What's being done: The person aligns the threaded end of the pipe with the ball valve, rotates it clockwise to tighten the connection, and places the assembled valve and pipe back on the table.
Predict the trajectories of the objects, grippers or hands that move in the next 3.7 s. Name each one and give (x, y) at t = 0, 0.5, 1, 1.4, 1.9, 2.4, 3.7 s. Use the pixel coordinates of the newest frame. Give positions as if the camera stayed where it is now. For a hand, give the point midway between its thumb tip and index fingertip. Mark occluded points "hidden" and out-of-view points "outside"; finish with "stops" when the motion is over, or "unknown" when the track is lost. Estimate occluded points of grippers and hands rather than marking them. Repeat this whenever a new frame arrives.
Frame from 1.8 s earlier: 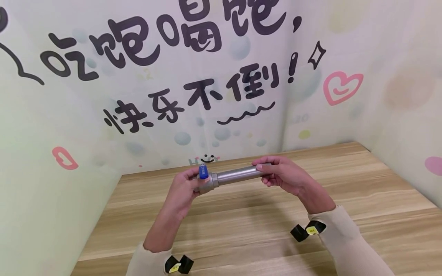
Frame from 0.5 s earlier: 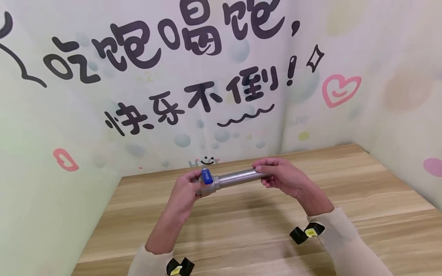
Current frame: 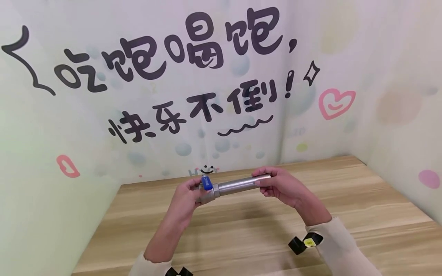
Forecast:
steel pipe: (244, 184) (244, 183) (245, 183) (244, 183) (244, 181) (245, 182) (240, 203)
ball valve with blue handle: (208, 192) (207, 190) (208, 191) (208, 191) (207, 190) (208, 189) (209, 207)
left hand: (209, 185) (209, 183) (209, 184) (208, 183) (208, 183) (208, 182) (206, 205)
right hand: (253, 180) (253, 179) (253, 177) (252, 177) (253, 179) (253, 178) (248, 203)

